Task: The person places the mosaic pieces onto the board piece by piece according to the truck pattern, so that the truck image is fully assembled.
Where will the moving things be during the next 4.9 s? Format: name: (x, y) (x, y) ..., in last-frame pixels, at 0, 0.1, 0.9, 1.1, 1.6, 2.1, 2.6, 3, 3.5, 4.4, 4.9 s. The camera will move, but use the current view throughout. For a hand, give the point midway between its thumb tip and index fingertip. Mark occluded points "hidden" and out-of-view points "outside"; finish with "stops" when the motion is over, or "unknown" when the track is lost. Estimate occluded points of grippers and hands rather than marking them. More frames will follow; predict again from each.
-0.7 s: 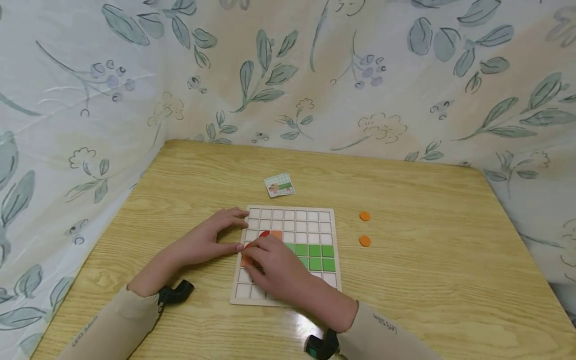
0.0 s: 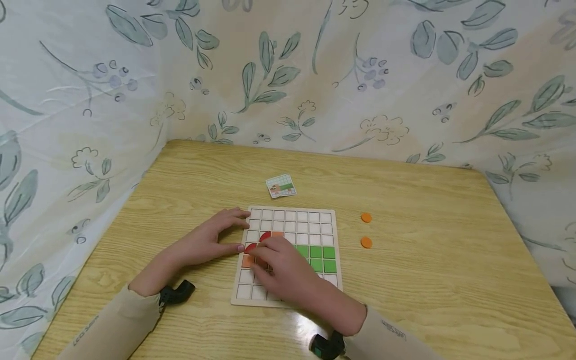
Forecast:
orange round mosaic piece: (366, 243) (366, 243) (366, 244) (365, 244) (365, 244) (365, 245) (362, 245) (338, 258) (316, 280) stops
right hand: (251, 261) (256, 259) (330, 244) (347, 242) (367, 247) (367, 247) (364, 247) (340, 262) (317, 282) (318, 283) (328, 268)

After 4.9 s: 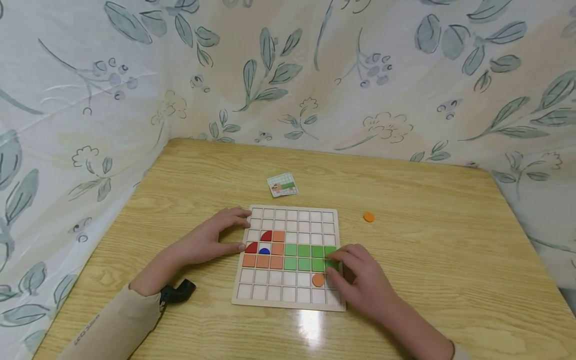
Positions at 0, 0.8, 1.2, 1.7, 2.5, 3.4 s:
orange round mosaic piece: (368, 217) (369, 218) (368, 220) (367, 220) (331, 240) (264, 275)
right hand: (329, 268) (371, 217) (370, 219) (369, 220) (332, 241) (264, 278)

